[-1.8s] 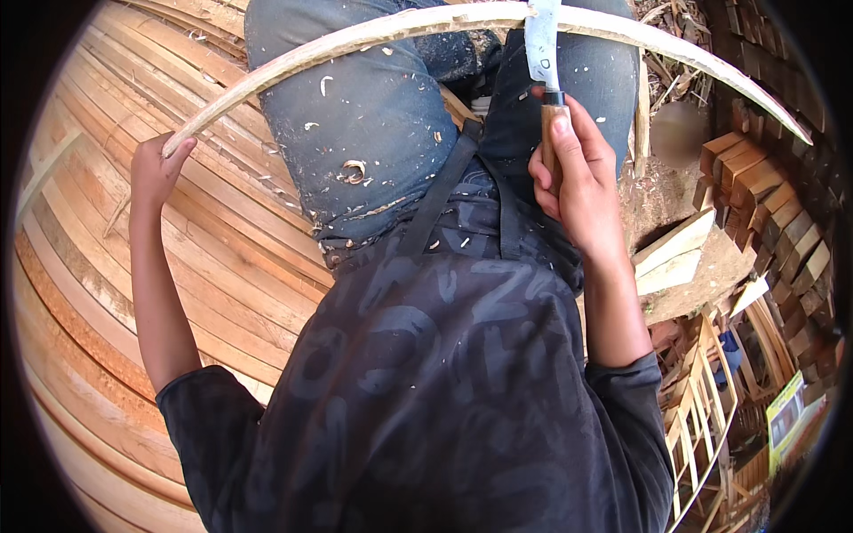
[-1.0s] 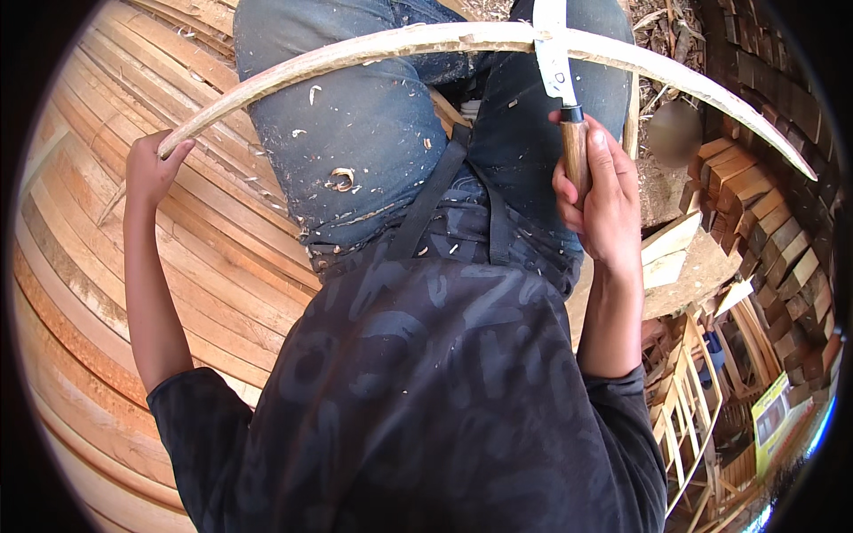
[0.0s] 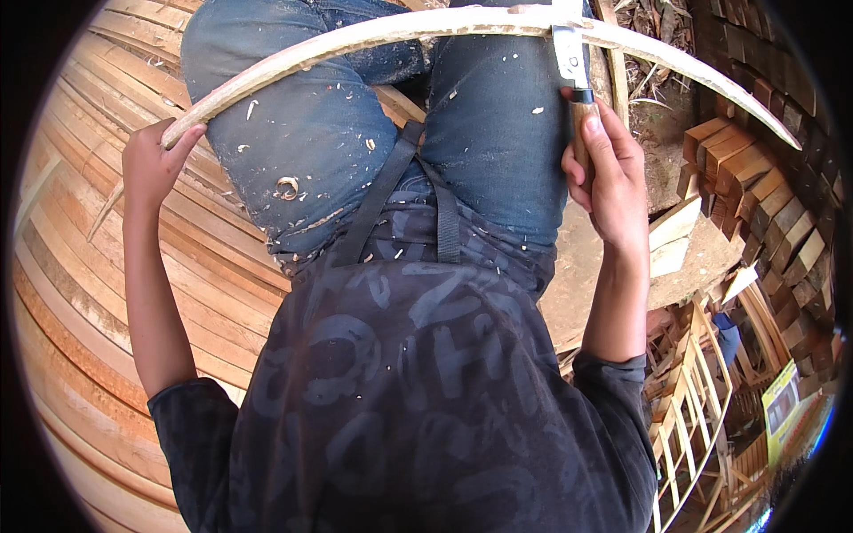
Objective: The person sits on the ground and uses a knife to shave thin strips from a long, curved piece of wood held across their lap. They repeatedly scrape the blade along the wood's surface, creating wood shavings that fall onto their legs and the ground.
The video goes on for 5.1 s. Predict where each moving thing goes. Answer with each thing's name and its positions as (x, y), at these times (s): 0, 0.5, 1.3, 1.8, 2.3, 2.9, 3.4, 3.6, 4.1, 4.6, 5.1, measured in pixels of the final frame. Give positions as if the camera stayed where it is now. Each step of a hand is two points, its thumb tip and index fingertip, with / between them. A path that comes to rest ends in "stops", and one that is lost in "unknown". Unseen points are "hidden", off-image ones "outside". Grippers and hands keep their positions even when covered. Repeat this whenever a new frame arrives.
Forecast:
long pale wooden stick: (433, 23) (435, 16) (422, 31) (431, 41) outside (428, 6) (434, 9) (429, 9) (435, 4) outside (425, 8)
curved knife with wooden handle: (577, 80) (572, 81) (562, 72) (559, 89) (564, 68) (604, 51) (588, 51) (550, 61) (511, 73) (610, 34) (543, 48)
left hand: (200, 124)/(177, 143) (205, 124)/(180, 145) (203, 125)/(180, 143) (214, 124)/(190, 139) (215, 119)/(192, 144) (218, 120)/(192, 144) (217, 122)/(196, 140) (217, 121)/(194, 138) (220, 114)/(201, 130) (222, 115)/(201, 135) (226, 123)/(200, 139)
right hand: (605, 110)/(584, 92) (577, 117)/(557, 99) (582, 102)/(565, 88) (581, 125)/(542, 112) (577, 115)/(570, 97) (606, 95)/(601, 76) (605, 94)/(598, 73) (553, 110)/(561, 81) (517, 123)/(518, 98) (595, 80)/(584, 61) (564, 97)/(550, 83)

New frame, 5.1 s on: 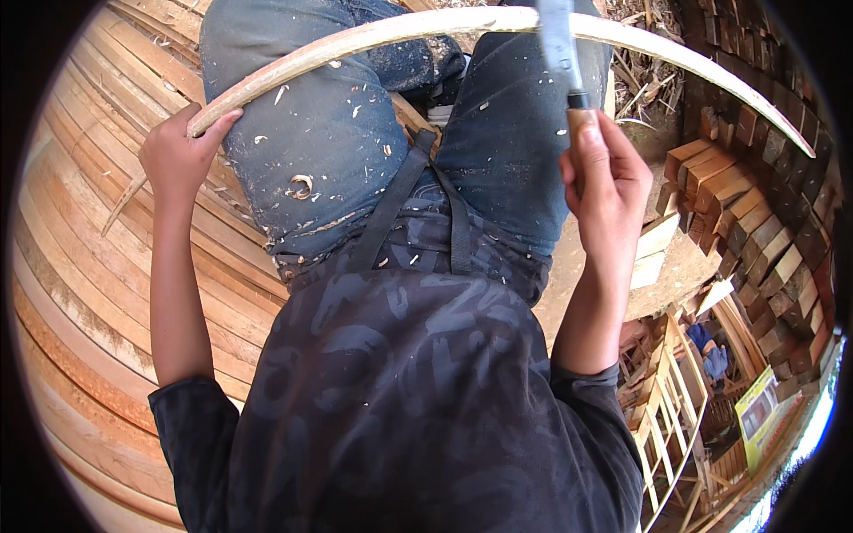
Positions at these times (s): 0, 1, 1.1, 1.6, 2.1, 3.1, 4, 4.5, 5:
long pale wooden stick: (453, 20) (447, 12) (443, 17) (439, 19) (434, 22) (441, 18) (498, 13) (505, 13) (472, 25)
curved knife with wooden handle: (570, 77) (434, 116) (617, 69) (569, 71) (518, 79) (591, 79) (657, 85) (678, 88) (648, 90)
right hand: (585, 125)/(569, 109) (471, 152)/(472, 126) (594, 105)/(582, 88) (565, 115)/(559, 96) (548, 116)/(535, 101) (588, 118)/(584, 108) (656, 126)/(641, 112) (631, 111)/(625, 97) (617, 125)/(617, 108)

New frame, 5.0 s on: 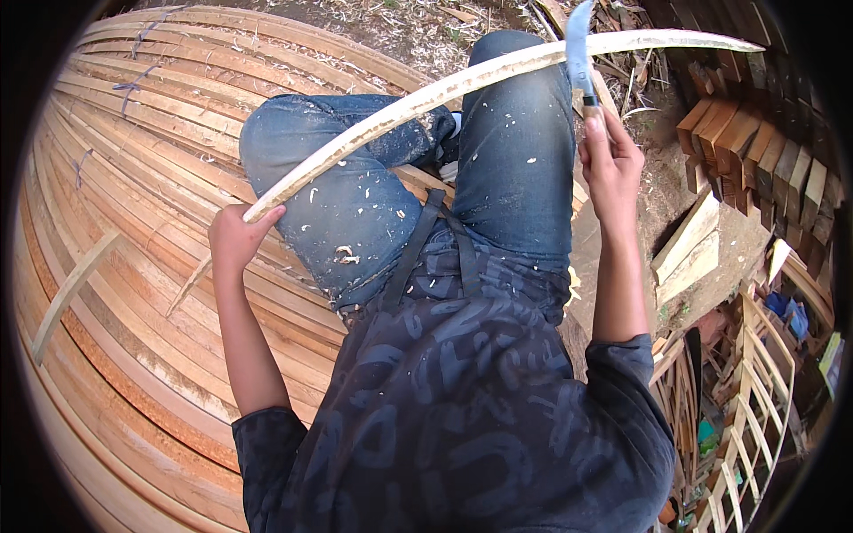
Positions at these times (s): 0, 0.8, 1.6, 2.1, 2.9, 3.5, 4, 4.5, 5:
long pale wooden stick: (440, 92) (441, 88) (438, 89) (432, 100) (433, 101) (424, 105) stops
curved knife with wooden handle: (585, 85) (615, 88) (612, 80) (582, 92) (598, 97) (602, 84) (554, 154) (557, 136) (547, 123)
right hand: (570, 129)/(571, 114) (592, 130)/(587, 116) (594, 130)/(589, 113) (592, 136)/(582, 118) (598, 155)/(595, 131) (588, 151)/(579, 132) (575, 202)/(585, 180) (576, 180)/(584, 155) (557, 164)/(560, 140)

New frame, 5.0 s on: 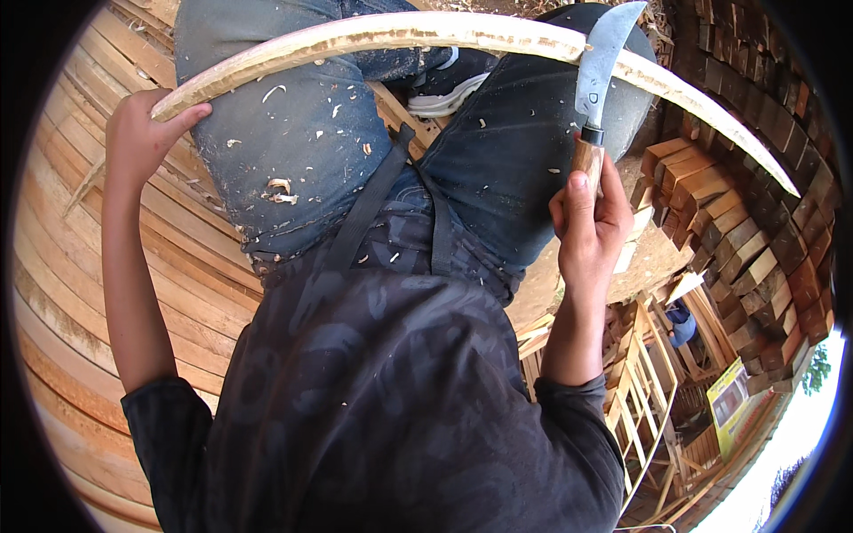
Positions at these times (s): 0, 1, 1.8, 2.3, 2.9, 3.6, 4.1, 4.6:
long pale wooden stick: (433, 29) (428, 31) (423, 31) (422, 28) (416, 27) (423, 32) stops
curved knife with wooden handle: (592, 117) (601, 134) (642, 138) (595, 121) (673, 122) (640, 110) (639, 110) (592, 98)
right hand: (588, 167)/(592, 138) (592, 189)/(592, 159) (646, 192)/(644, 161) (597, 176)/(597, 147) (621, 166)/(615, 130) (602, 170)/(595, 138) (597, 168)/(587, 141) (590, 163)/(584, 136)

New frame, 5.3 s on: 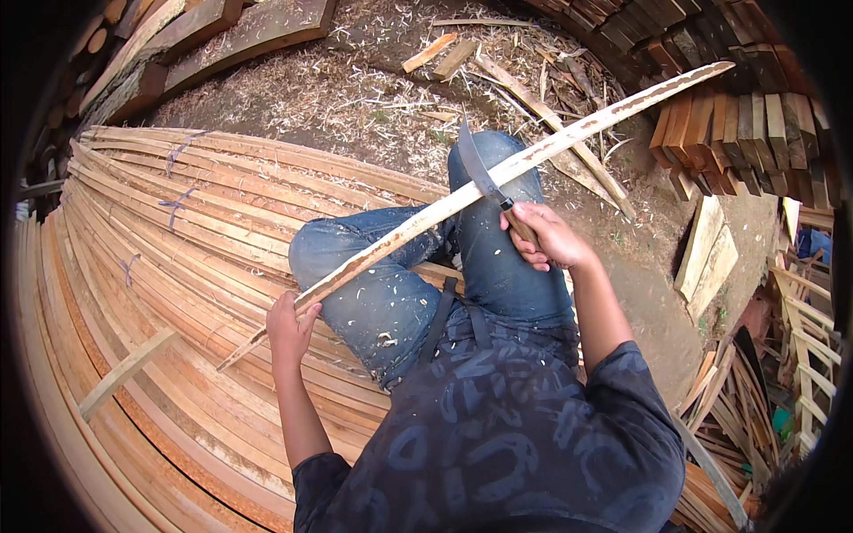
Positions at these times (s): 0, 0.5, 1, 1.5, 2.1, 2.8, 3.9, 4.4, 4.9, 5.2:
long pale wooden stick: (460, 199) (467, 186) (496, 165) (474, 192) (473, 194) (462, 189) (447, 182) (439, 188) (424, 193) (419, 194)
curved knife with wooden handle: (496, 195) (553, 158) (519, 202) (559, 179) (556, 178) (569, 162) (551, 153) (549, 155) (556, 149) (559, 143)
left hand: (319, 304)/(299, 303) (321, 297)/(303, 301) (319, 293)/(304, 302) (327, 296)/(304, 304) (326, 297)/(303, 303) (323, 294)/(302, 310) (313, 293)/(292, 313) stops
right hand: (515, 204)/(505, 228) (560, 187)/(547, 199) (518, 236)/(534, 240) (563, 209)/(584, 216) (567, 188)/(578, 196) (559, 185)/(573, 198) (542, 178)/(560, 189) (532, 181)/(549, 193) stops

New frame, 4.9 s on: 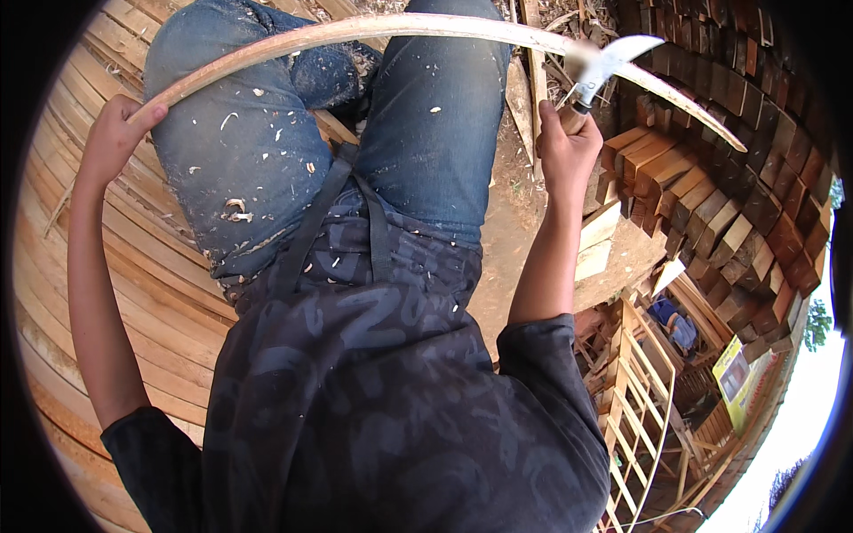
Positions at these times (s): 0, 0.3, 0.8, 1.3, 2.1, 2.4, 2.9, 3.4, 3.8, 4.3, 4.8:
long pale wooden stick: (384, 25) (375, 23) (361, 23) (360, 28) (357, 29) (357, 34) (357, 36) (360, 38) (410, 32) (379, 36) (360, 41)
curved knife with wooden handle: (588, 89) (602, 89) (638, 80) (522, 91) (610, 80) (551, 79) (568, 78) (493, 91) (542, 82) (488, 88) (483, 91)
left hand: (161, 100)/(128, 132) (161, 105)/(128, 129) (160, 105)/(132, 125) stops
right hand: (534, 109)/(541, 122) (539, 103)/(546, 125) (569, 93)/(578, 104) (513, 126)/(521, 117) (542, 117)/(548, 117) (522, 129)/(528, 127) (540, 108)/(539, 120) (510, 109)/(492, 139) (533, 106)/(516, 130) (494, 108)/(481, 140) (486, 111)/(472, 143)

